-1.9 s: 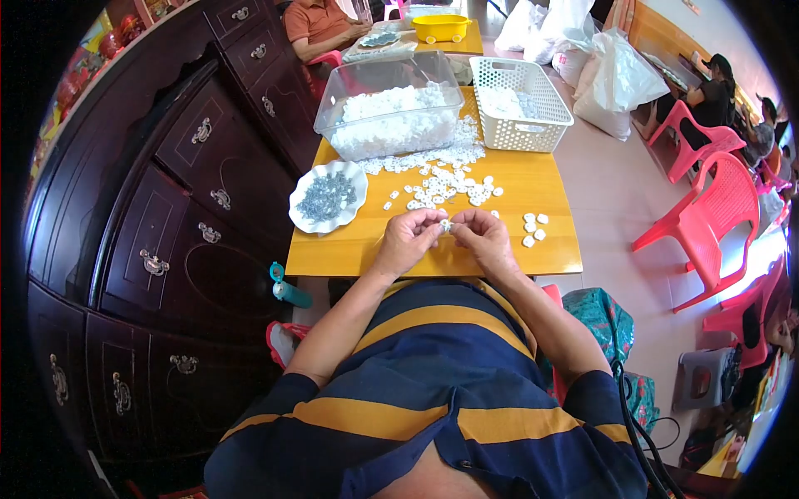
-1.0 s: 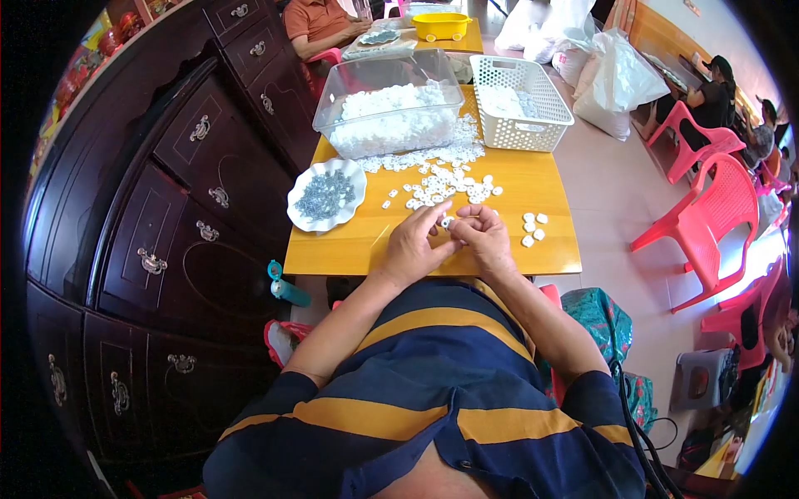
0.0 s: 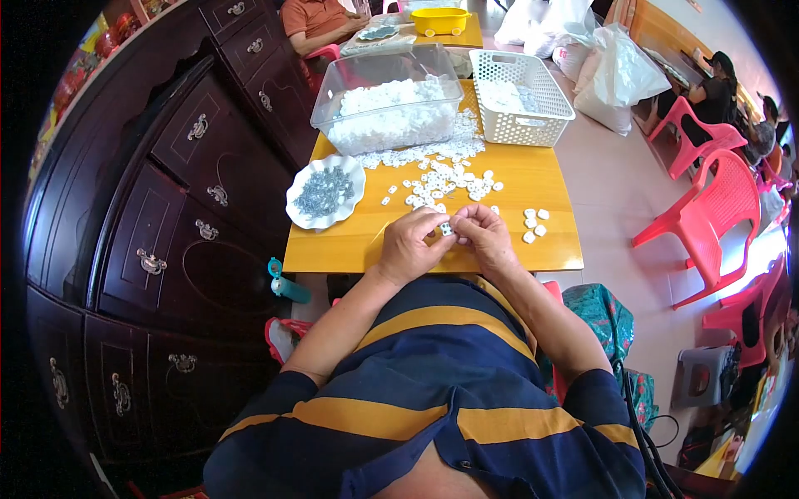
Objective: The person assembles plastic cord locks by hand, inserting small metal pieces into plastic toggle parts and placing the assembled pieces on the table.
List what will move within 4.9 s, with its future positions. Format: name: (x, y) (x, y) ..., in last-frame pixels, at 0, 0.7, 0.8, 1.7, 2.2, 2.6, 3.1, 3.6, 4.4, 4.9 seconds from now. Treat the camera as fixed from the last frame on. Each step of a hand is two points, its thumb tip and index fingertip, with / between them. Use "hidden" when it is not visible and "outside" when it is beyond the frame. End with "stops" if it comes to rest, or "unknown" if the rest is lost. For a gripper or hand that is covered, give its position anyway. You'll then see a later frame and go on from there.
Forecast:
white plastic cord lock: (446, 228) (465, 212) hidden hidden hidden hidden hidden (524, 209) stops
white plastic toggle body: hidden hidden hidden hidden hidden (478, 185) (469, 202) (458, 223) (464, 220) (458, 226)
left hand: (451, 236)/(449, 218) (446, 234)/(444, 218) (437, 227)/(436, 212) (453, 195)/(449, 195) (427, 215)/(425, 216) (427, 218)/(426, 216) (428, 219)/(429, 215) (449, 233)/(451, 229) (447, 227)/(447, 220) (448, 226)/(448, 216)
right hand: (454, 220)/(457, 218) (472, 206)/(475, 205) (492, 196)/(494, 197) (527, 199)/(527, 197) (491, 188)/(491, 186) (484, 187)/(486, 184) (486, 186)/(491, 187) (463, 223)/(461, 221) (467, 224)/(464, 220) (463, 230)/(459, 223)

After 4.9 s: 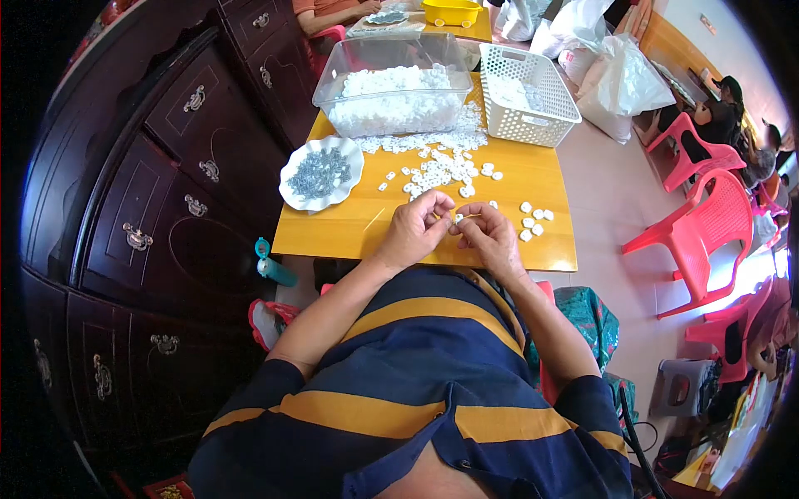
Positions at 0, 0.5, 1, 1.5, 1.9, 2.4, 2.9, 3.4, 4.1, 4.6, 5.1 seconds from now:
white plastic toggle body: (458, 218) (457, 220) (457, 220) (455, 221) (453, 223) (508, 193) (527, 186) (518, 189) (484, 205) (479, 210) (475, 212)
white plastic toggle insert: (493, 205) (493, 205) (493, 205) (493, 205) (493, 205) (493, 205) (495, 203) (483, 204) (463, 205) (467, 207) (470, 211)
left hand: (448, 217)/(449, 208) (447, 217)/(447, 207) (446, 216)/(446, 206) (447, 216)/(447, 208) (446, 219)/(448, 211) (454, 209)/(456, 198) (497, 208)/(492, 201) (490, 212)/(483, 207) (460, 203)/(468, 199) (460, 207)/(468, 199) (464, 211)/(472, 203)
right hand: (463, 223)/(459, 215) (462, 224)/(458, 219) (461, 225)/(457, 220) (458, 225)/(456, 222) (456, 228)/(455, 225) (507, 197)/(506, 194) (529, 190)/(527, 186) (520, 193)/(519, 190) (486, 209)/(485, 205) (480, 213)/(479, 209) (477, 215)/(475, 212)

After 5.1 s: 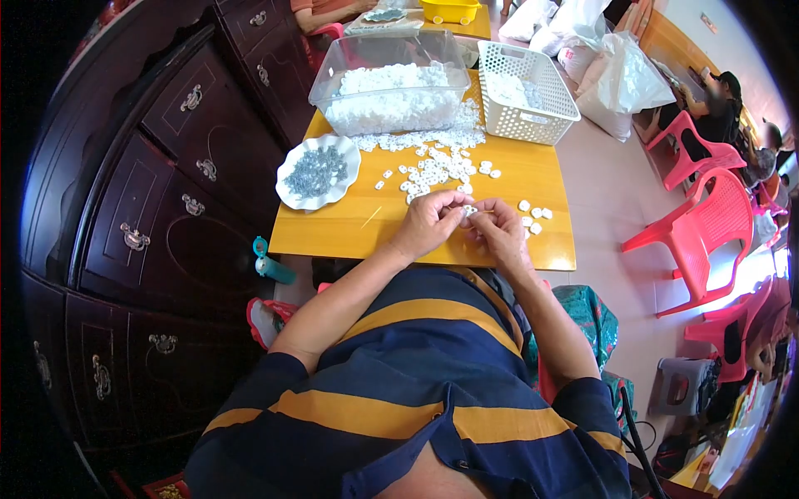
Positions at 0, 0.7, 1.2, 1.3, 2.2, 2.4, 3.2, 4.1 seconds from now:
left hand: (461, 210)/(469, 202) (472, 219)/(473, 195) (469, 222)/(471, 204) (469, 222)/(471, 204) (468, 221)/(470, 205) (467, 220)/(470, 206) (477, 217)/(476, 206) (403, 269)/(415, 243)
right hand: (475, 214)/(473, 211) (476, 207)/(469, 210) (480, 206)/(470, 209) (479, 209)/(470, 211) (476, 211)/(470, 218) (476, 212)/(471, 220) (511, 194)/(505, 194) (571, 199)/(575, 195)

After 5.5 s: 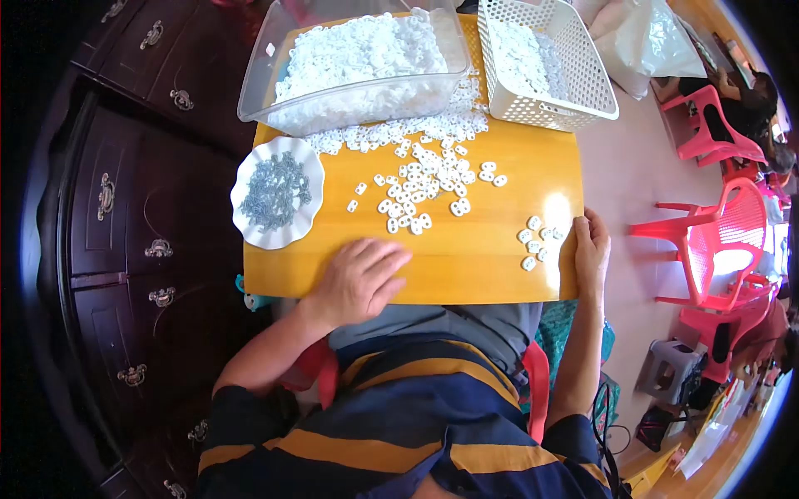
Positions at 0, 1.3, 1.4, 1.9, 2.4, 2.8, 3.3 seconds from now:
left hand: (399, 279)/(408, 255) (437, 206)/(439, 197) (442, 208)/(443, 201) (446, 204)/(446, 199) (475, 221)/(472, 219) (478, 227)/(483, 221) (442, 235)/(443, 240)
right hand: (583, 219)/(579, 209) (466, 221)/(468, 211) (466, 223)/(467, 214) (476, 227)/(479, 220) (483, 226)/(467, 228) (486, 225)/(479, 235) (460, 240)/(463, 244)

